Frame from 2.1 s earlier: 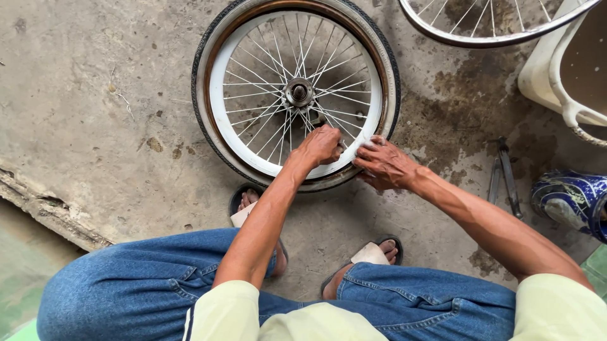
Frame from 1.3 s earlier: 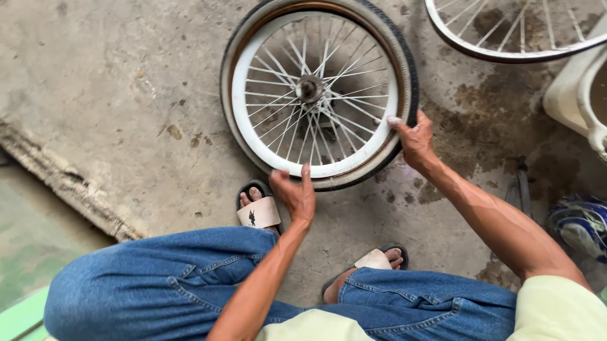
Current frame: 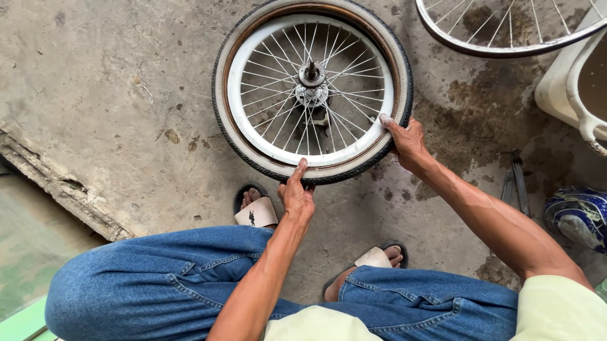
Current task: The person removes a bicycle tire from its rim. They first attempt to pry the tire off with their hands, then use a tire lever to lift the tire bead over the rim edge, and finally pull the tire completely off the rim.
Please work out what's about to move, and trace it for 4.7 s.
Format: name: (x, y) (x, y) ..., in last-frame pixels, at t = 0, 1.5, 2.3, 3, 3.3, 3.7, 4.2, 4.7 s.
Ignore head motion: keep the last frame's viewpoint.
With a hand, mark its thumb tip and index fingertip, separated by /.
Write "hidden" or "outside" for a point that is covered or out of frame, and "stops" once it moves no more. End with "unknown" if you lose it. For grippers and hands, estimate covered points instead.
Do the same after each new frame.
left hand: (304, 163)/(294, 165) (300, 159)/(289, 160) (275, 148)/(269, 148) (272, 147)/(267, 148) (281, 154)/(242, 162) (357, 154)/(360, 141) (374, 154)/(365, 148) (377, 151)/(366, 144)
right hand: (384, 119)/(389, 118) (389, 114)/(403, 106) (376, 167)/(374, 140) (380, 153)/(376, 149) (380, 165)/(382, 141) (378, 131)/(409, 124) (383, 128)/(402, 116) (383, 129)/(396, 120)

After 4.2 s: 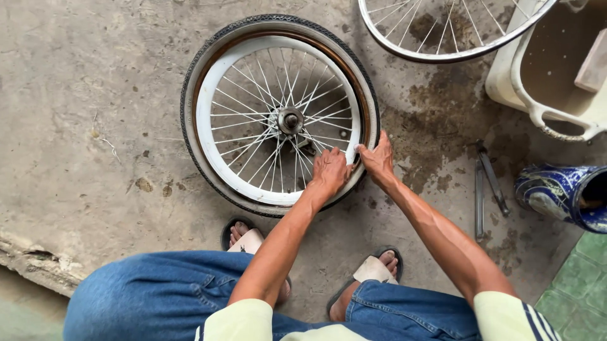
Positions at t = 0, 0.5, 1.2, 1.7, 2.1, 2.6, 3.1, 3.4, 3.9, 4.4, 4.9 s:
left hand: (352, 166)/(341, 162) (354, 165)/(343, 158) (348, 168)/(336, 167) (341, 170)/(331, 170) (210, 122)/(183, 105) (218, 152)/(225, 149) (217, 150)/(213, 150) (212, 139)/(206, 141) (216, 143)/(218, 139) (221, 147)/(220, 146) (225, 152)/(221, 153)
right hand: (356, 141)/(371, 127) (357, 144)/(366, 132) (356, 131)/(368, 121) (354, 140)/(370, 136) (366, 133)/(380, 123) (264, 221)/(264, 185) (265, 219)/(259, 180) (269, 214)/(254, 172) (265, 207)/(252, 164) (266, 210)/(257, 169) (244, 211)/(245, 162)

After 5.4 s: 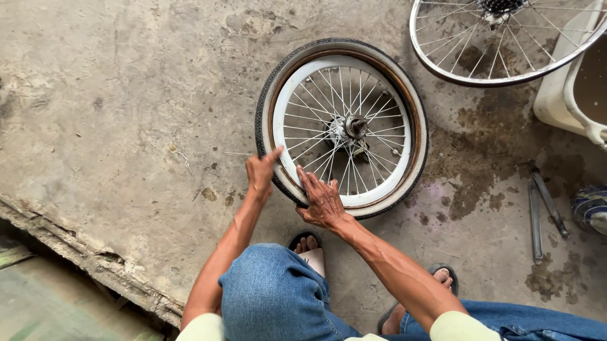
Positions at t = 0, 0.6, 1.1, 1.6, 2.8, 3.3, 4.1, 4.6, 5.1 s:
left hand: (282, 150)/(270, 161) (282, 137)/(275, 137) (280, 134)/(272, 135) (284, 131)/(284, 130) (292, 134)/(289, 137) (289, 136)/(287, 137) (293, 151)/(290, 153) stops
right hand: (299, 213)/(301, 166) (302, 219)/(302, 173) (302, 220)/(301, 176) (304, 221)/(304, 178) (316, 229)/(320, 191) (383, 208)/(383, 205) (411, 181)/(400, 180) (417, 170)/(413, 171) (421, 160)/(409, 161)

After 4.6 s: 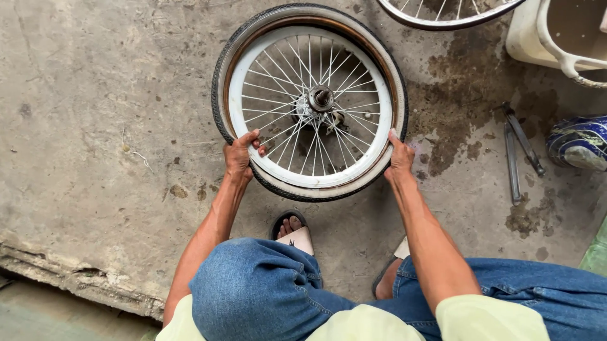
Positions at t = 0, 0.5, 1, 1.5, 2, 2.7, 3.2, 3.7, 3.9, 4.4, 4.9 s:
left hand: (257, 133)/(254, 135) (257, 135)/(253, 138) (255, 129)/(252, 132) (251, 127)/(248, 130) (247, 120)/(246, 123) (283, 175)/(282, 165) (294, 181)/(293, 173) (300, 184)/(297, 178) (299, 186)/(295, 179) (305, 189)/(301, 180) (304, 189)/(300, 182)
right hand: (392, 130)/(388, 131) (394, 118)/(383, 121) (395, 109)/(382, 111) (393, 99)/(385, 103) (391, 97)/(391, 99) (389, 119)/(391, 118) (319, 168)/(307, 164) (313, 170)/(308, 169) (313, 171)/(307, 169) (322, 172)/(311, 169) (334, 167)/(313, 164)

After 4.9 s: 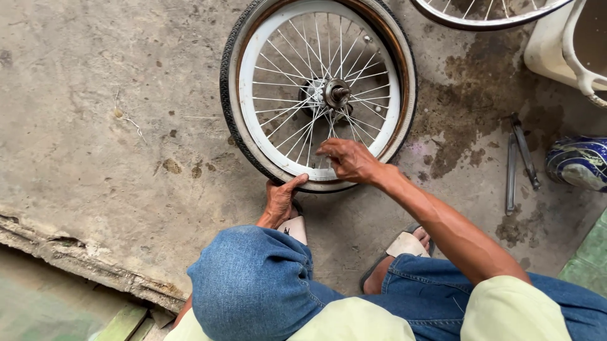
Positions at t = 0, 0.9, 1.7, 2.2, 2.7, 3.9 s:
small white-rimmed bicycle wheel with tire: (322, 93) (321, 85) (368, 61) (379, 53) (377, 62) (374, 52)
left hand: (304, 177)/(301, 170) (287, 166)/(289, 161) (331, 65)/outside (367, 3)/outside (373, 7)/outside (349, 2)/outside
right hand: (337, 159)/(316, 153) (324, 182)/(319, 161) (428, 68)/(410, 14) (441, 23)/outside (448, 18)/outside (457, 5)/outside

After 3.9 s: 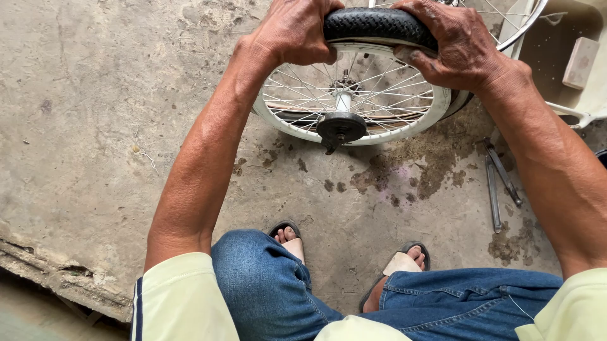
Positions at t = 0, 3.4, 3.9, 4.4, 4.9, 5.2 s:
right hand: (404, 51)/(394, 12) (379, 39)/(379, 21) (379, 38)/(381, 26) (436, 51)/(448, 19) (418, 57)/(424, 42) (394, 70)/(408, 50)

